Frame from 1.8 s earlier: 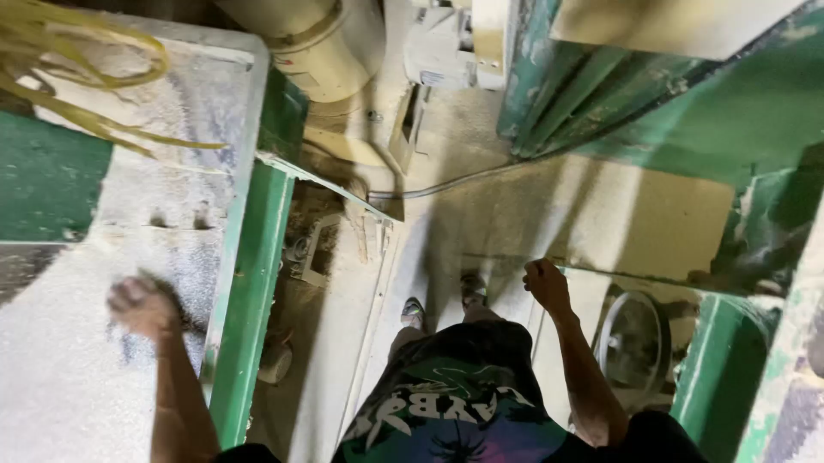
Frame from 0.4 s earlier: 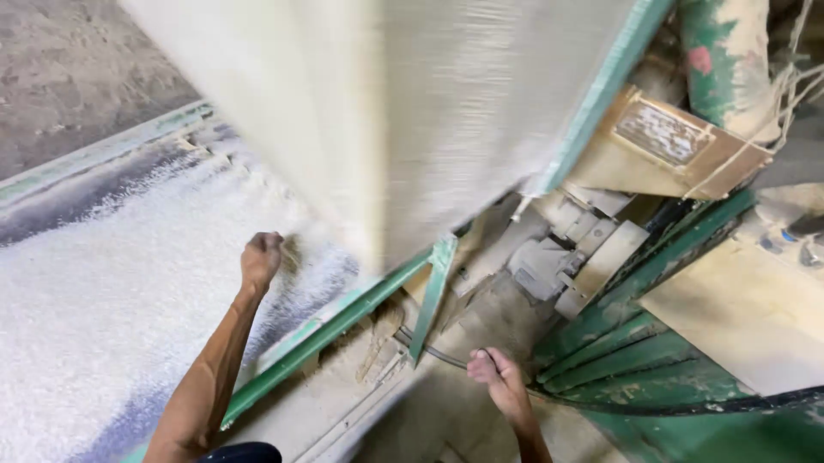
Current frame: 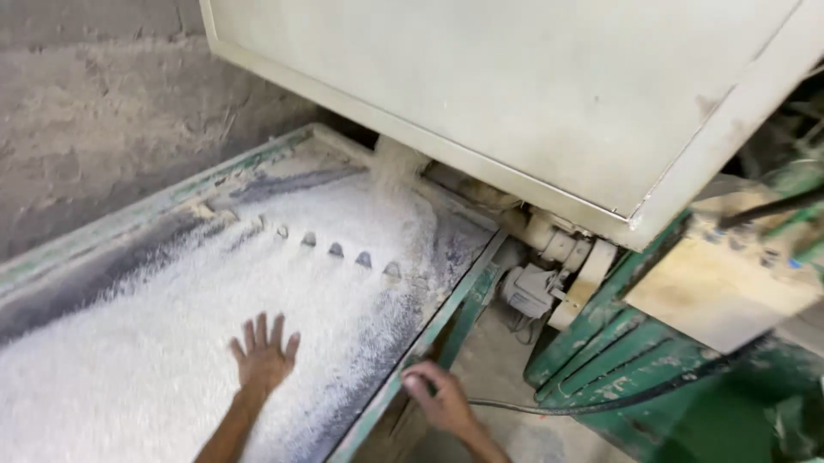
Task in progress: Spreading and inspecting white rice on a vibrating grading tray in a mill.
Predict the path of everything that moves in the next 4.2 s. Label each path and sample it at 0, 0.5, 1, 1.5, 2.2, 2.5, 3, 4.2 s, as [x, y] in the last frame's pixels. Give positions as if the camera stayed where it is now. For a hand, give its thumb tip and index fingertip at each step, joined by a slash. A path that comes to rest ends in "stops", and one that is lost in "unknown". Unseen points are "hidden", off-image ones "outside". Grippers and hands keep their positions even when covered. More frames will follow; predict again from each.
white rice grains: [193, 341] [240, 284] [239, 286] [255, 288] [247, 291] [233, 304] [272, 294] [232, 322]
left hand: [297, 336]/[279, 314] [323, 368]/[315, 341] [294, 335]/[279, 310] [301, 342]/[299, 320] [324, 292]/[336, 286] [310, 291]/[318, 283] [337, 341]/[322, 312] [353, 316]/[345, 297]
right hand: [410, 381]/[406, 378] [326, 370]/[328, 372] [312, 379]/[323, 352] [290, 345]/[300, 328] [331, 300]/[333, 297] [321, 307]/[321, 302] [317, 294]/[322, 286] [317, 369]/[324, 341]

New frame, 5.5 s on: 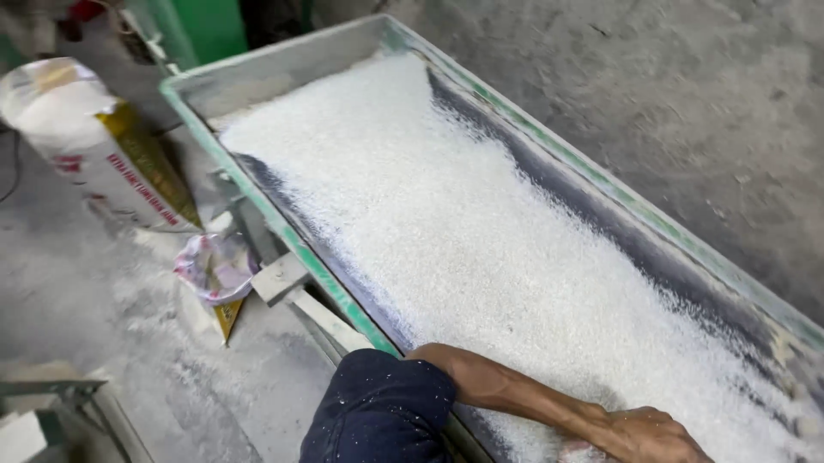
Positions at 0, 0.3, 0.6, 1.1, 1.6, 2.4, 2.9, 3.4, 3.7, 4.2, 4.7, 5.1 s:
white rice grains: [476, 257] [483, 242] [511, 229] [492, 240] [496, 229] [471, 231] [463, 231] [489, 250] [479, 243] [467, 252] [475, 265] [482, 248]
left hand: outside [610, 330]/[604, 315] [546, 261]/[534, 238] [555, 271]/[565, 265] [540, 261]/[545, 272] [624, 276]/[619, 273] [495, 265]/[490, 269] [471, 250]/[463, 270] [475, 263]/[467, 287] [467, 274]/[491, 282] [450, 254]/[471, 262] [438, 214]/[429, 190]
right hand: [435, 376]/[425, 362] [647, 366]/[651, 379] [635, 313]/[663, 316] [590, 276]/[580, 270] [684, 247]/[656, 258] [656, 271]/[650, 263] [494, 301]/[510, 289] [496, 321]/[503, 310] [531, 298]/[523, 310] [543, 244]/[528, 263] [554, 226]/[540, 226] [552, 302]/[578, 307]

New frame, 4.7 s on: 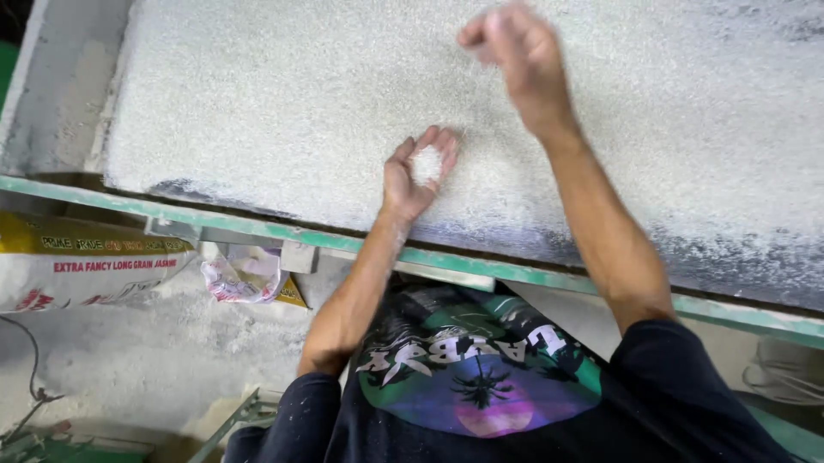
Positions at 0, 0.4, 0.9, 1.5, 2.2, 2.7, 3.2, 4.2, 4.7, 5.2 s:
white rice grains: [438, 141] [445, 93] [458, 82] [471, 87] [458, 127] [455, 128] [438, 116] [409, 78] [408, 85] [407, 53]
left hand: [410, 137]/[438, 127] [370, 93]/[341, 69] [465, 80]/[469, 69] [424, 67]/[433, 68] [428, 150]/[456, 135] [435, 155]/[466, 142] [425, 148]/[450, 136] [408, 107]/[415, 93] [428, 118]/[426, 105] [446, 129]/[446, 122]
right hand: [493, 30]/[478, 39] [562, 97]/[598, 77] [481, 78]/[476, 63] [506, 69]/[487, 66] outside outside/[535, 17] [455, 73]/[451, 103] [461, 119]/[456, 120] [450, 116]/[451, 113] [457, 115]/[458, 109]

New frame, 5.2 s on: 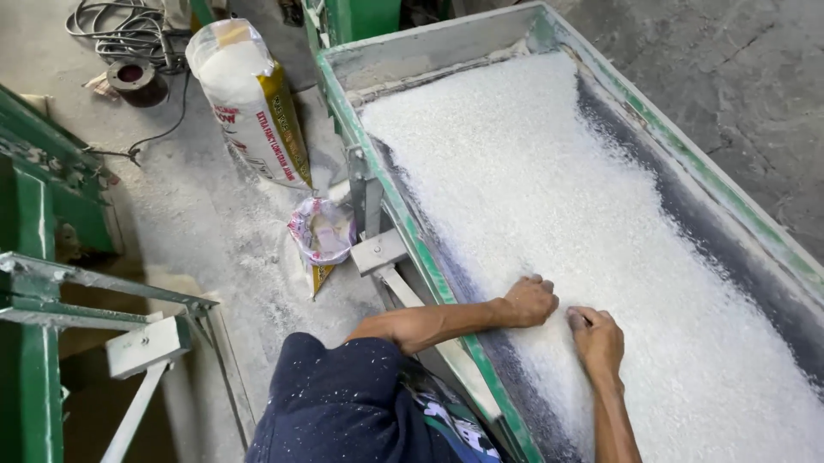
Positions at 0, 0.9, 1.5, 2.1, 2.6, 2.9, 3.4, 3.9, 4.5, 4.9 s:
white rice grains: [573, 251] [548, 232] [541, 219] [541, 223] [558, 223] [542, 220] [521, 170] [522, 201] [566, 240] [557, 257]
left hand: [547, 312]/[549, 308] [562, 340]/[580, 319] [534, 278]/[548, 259] [525, 297]/[558, 290] [490, 291]/[512, 281] [503, 274]/[527, 269] [439, 139]/[457, 111] [520, 174]/[531, 150] [495, 348]/[535, 349] [594, 291]/[616, 268]
right hand: [571, 314]/[573, 311] [595, 324]/[625, 310] [592, 309]/[625, 318] [542, 327]/[563, 282] [507, 295]/[530, 277] [540, 278]/[556, 260] [543, 232]/[568, 221] [431, 203]/[449, 183] [547, 345]/[581, 336] [607, 353]/[641, 350]

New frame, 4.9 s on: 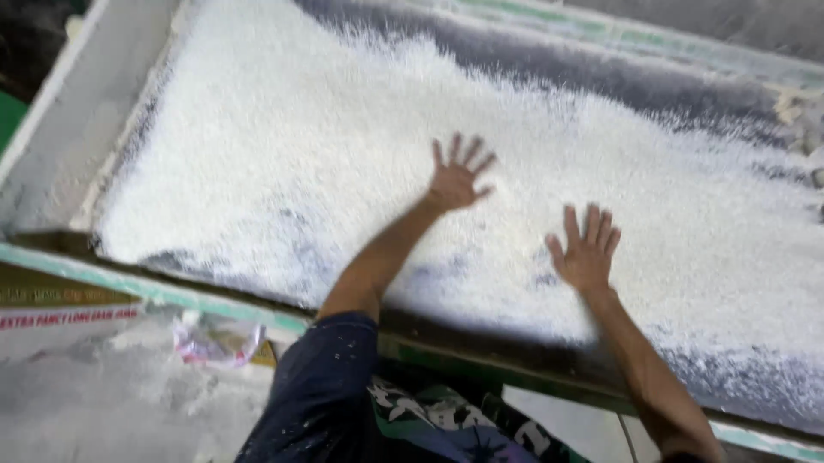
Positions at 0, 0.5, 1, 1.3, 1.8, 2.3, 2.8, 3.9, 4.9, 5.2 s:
white rice grains: [444, 193] [466, 231] [474, 221] [480, 225] [490, 242] [484, 240] [481, 257] [565, 231] [545, 223] [525, 254]
left hand: [495, 193]/[495, 154] [474, 338]/[462, 297] [514, 265]/[541, 237] [509, 202]/[508, 168] [424, 249]/[431, 205] [522, 224]/[503, 193] [494, 289]/[529, 250] [575, 325]/[601, 307] [546, 287]/[532, 272] [486, 367]/[510, 340]
right hand: [546, 235]/[568, 204] [459, 274]/[456, 239] [544, 235]/[546, 200] [518, 191]/[532, 161] [583, 310]/[598, 272] [527, 226]/[543, 195] [524, 283]/[526, 242] [621, 355]/[617, 313] [592, 259]/[580, 230] [563, 372]/[527, 332]

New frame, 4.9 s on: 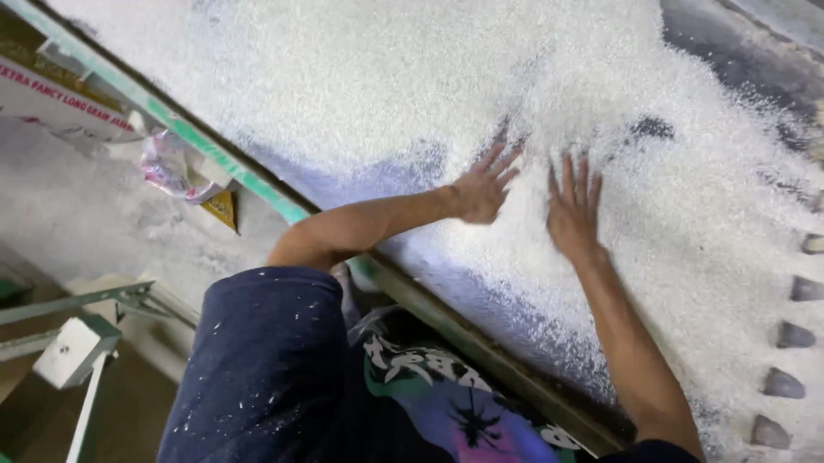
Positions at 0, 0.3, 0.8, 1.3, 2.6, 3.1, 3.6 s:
white rice grains: [515, 148] [479, 169] [444, 157] [418, 132] [505, 126] [535, 144] [468, 168]
left hand: [495, 213]/[488, 197] [408, 272]/[440, 254] [443, 183]/[462, 146] [392, 62]/[387, 26] unknown
right hand: [554, 200]/[551, 166] [487, 299]/[462, 253] [463, 167]/[488, 121] [430, 103]/[435, 46] [543, 115]/[552, 83] [620, 100]/[613, 95] [587, 211]/[570, 224]

